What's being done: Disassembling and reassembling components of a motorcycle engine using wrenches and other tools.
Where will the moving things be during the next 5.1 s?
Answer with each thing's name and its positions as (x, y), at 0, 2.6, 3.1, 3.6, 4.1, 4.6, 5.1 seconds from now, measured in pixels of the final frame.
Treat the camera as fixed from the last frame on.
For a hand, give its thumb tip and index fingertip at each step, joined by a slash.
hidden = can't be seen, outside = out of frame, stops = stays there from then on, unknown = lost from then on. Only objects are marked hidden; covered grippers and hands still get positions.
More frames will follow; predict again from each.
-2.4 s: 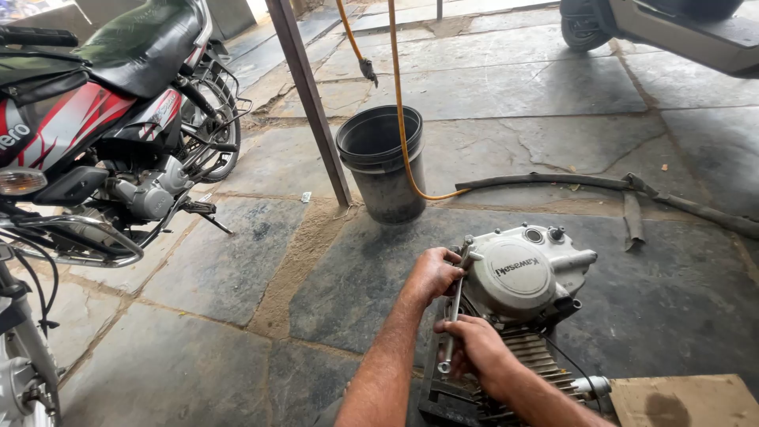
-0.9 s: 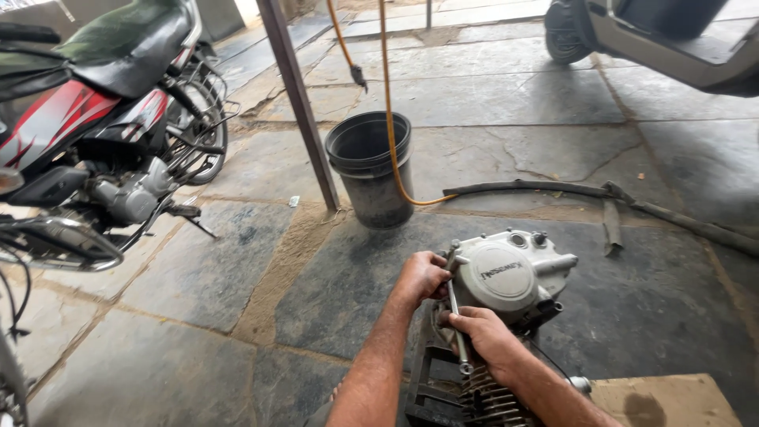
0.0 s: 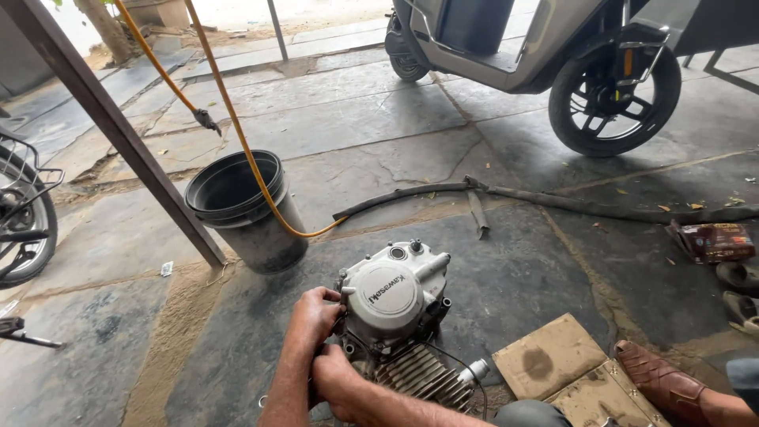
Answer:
long silver ring spanner: hidden (354, 332) (358, 347) (346, 355) (344, 344) (355, 347) (387, 339)
left hand: (342, 309)/(339, 299) (356, 295)/(353, 295) (349, 295)/(349, 290) (356, 300)/(357, 290) (355, 296)/(359, 286) (356, 296)/(357, 285) (324, 281)/(325, 283)
right hand: (304, 359)/(297, 359) (366, 374)/(362, 378) (353, 362)/(348, 368) (334, 362)/(327, 374) (341, 355)/(333, 367) (349, 352)/(342, 367) (387, 344)/(376, 349)

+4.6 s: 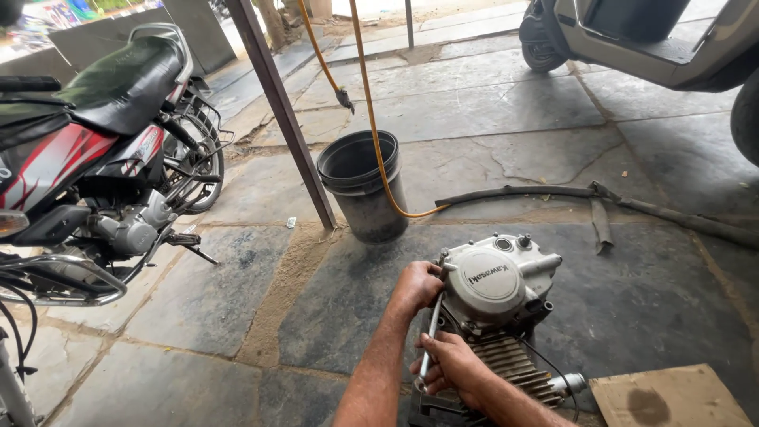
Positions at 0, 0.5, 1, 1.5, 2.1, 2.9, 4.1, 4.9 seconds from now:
long silver ring spanner: (432, 332) (465, 333) (464, 328) (452, 336) (447, 329) hidden (408, 286) (511, 419)
left hand: (439, 284)/(442, 274) (411, 264)/(412, 266) (441, 277)/(436, 277) (448, 285)/(444, 282) (453, 290)/(447, 283) (452, 293)/(449, 288) (412, 286)/(412, 274) (528, 410)/(556, 422)
right hand: (426, 335)/(417, 347) (463, 337)/(452, 339) (462, 328)/(451, 334) (442, 336)/(428, 345) (437, 321)/(429, 337) (426, 324)/(415, 330) (411, 377)/(404, 376) outside

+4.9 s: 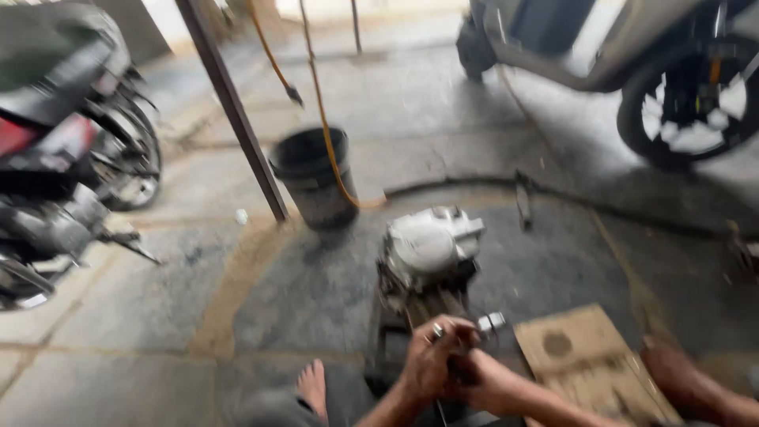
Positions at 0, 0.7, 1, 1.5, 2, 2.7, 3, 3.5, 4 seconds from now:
long silver ring spanner: (441, 337) (453, 325) (508, 290) (503, 272) (502, 312) (475, 324) (465, 326) (463, 320) (466, 320)
left hand: (451, 321)/(472, 331) (414, 298)/(420, 312) (402, 310)/(386, 295) (419, 374)/(402, 322) (399, 377)/(388, 314) (398, 365)/(399, 362) (399, 371)/(401, 367) stops
right hand: (444, 395)/(431, 368) (479, 347)/(483, 355) (532, 300)/(530, 297) (528, 305)/(525, 291) (523, 329)/(518, 317) (502, 350)/(501, 341) (496, 362)/(492, 345) (489, 338)/(499, 335) (487, 337)/(493, 331)

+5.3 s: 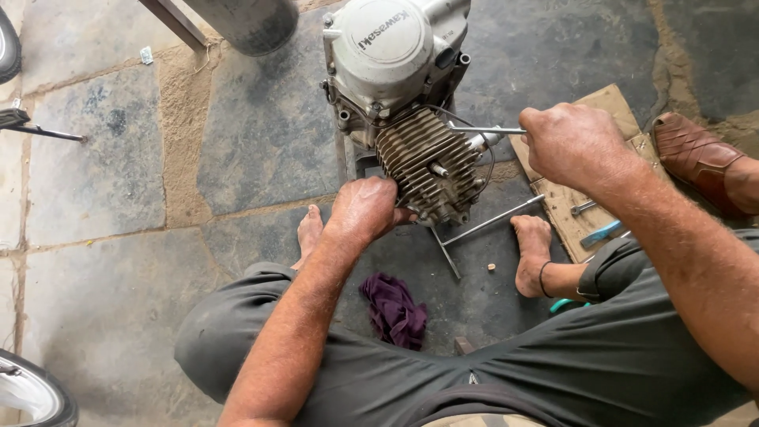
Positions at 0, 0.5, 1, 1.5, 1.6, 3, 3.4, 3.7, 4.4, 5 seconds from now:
long silver ring spanner: (508, 130) (500, 137) (453, 233) (461, 242) (469, 228) (446, 228) (433, 252) (427, 249) (430, 245) (434, 234)
left hand: (413, 220)/(382, 204) (388, 208)/(372, 198) (410, 227)/(412, 221) (376, 218)/(374, 214) (374, 220)/(374, 219) (412, 226)/(411, 217) (404, 225)/(405, 216) (405, 219)/(403, 215) (421, 223)/(416, 223) (408, 210)/(412, 205)
right hand: (533, 139)/(537, 136) (525, 144)/(536, 151) (479, 246)/(483, 239) (491, 250)/(489, 244) (501, 240)/(503, 233) (480, 242)/(476, 227) (473, 294)/(451, 255) (468, 299)/(472, 259) (429, 253)/(443, 226) (439, 243)/(451, 251)

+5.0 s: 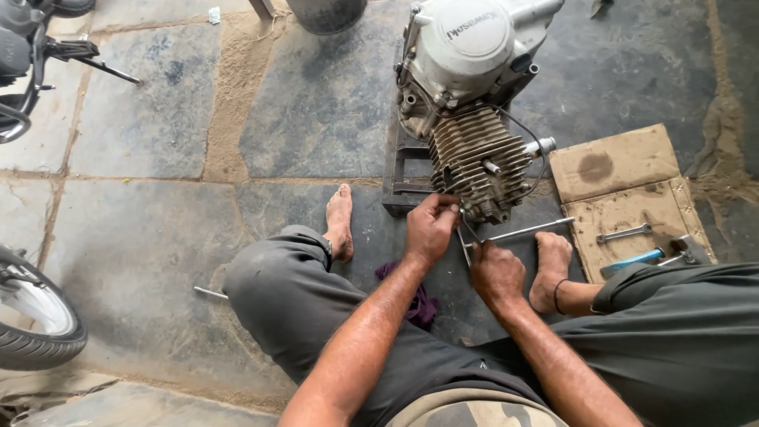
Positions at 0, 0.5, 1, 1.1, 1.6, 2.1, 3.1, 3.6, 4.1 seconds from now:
long silver ring spanner: (472, 234) (466, 232) (467, 244) (467, 241) (475, 242) (490, 222) (476, 245) (468, 250) (473, 258)
left hand: (453, 205)/(457, 201) (467, 214)/(459, 218) (470, 211)/(465, 212) (466, 211)/(467, 211) (466, 217)/(450, 215) (458, 214)/(449, 210) (438, 221)/(446, 221) stops
right hand: (474, 245)/(484, 254) (466, 245)/(470, 244) (457, 251)/(461, 255) (455, 247)/(457, 266) (477, 241)/(473, 270) (559, 220)/(506, 217) (470, 248)/(459, 237) (461, 259)/(450, 247) (468, 275)/(466, 255)

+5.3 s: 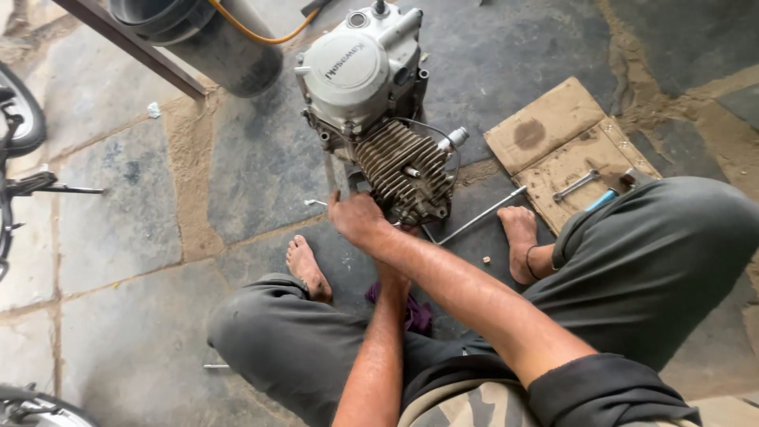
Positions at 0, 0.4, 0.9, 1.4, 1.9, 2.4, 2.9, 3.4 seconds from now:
long silver ring spanner: (344, 210) (311, 199) (462, 146) (419, 194) (435, 223) (429, 240) (427, 249) (373, 217)
left hand: (394, 235)/(393, 221) (404, 233)/(396, 231) (392, 227)/(393, 233) (386, 227)/(391, 235) (379, 227)/(391, 226) (387, 227)/(389, 225) (391, 224)/(389, 226) (394, 228)/(398, 229)
right hand: (346, 213)/(336, 189) (303, 205)/(310, 205) (451, 143)/(451, 151) (411, 188)/(406, 198) (435, 218)/(422, 217) (430, 243)/(417, 236) (418, 257)/(409, 247) (375, 224)/(367, 193)

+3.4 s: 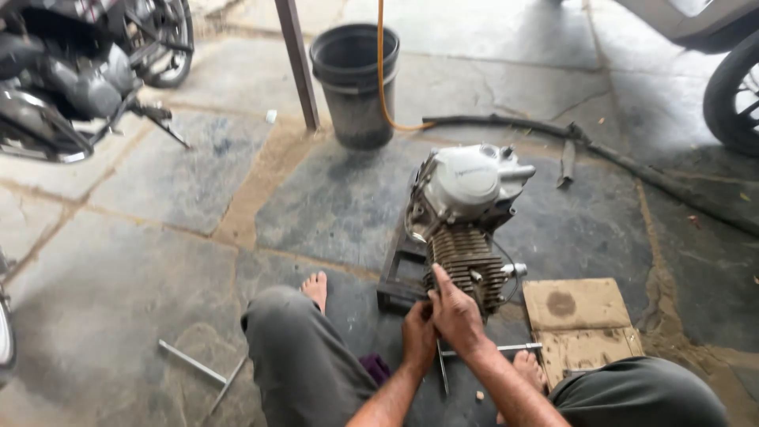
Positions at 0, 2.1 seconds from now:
long silver ring spanner: (435, 285) (507, 277)
left hand: (439, 305)/(439, 309) (431, 333)/(429, 336)
right hand: (432, 292)/(442, 263) (488, 285)/(475, 278)

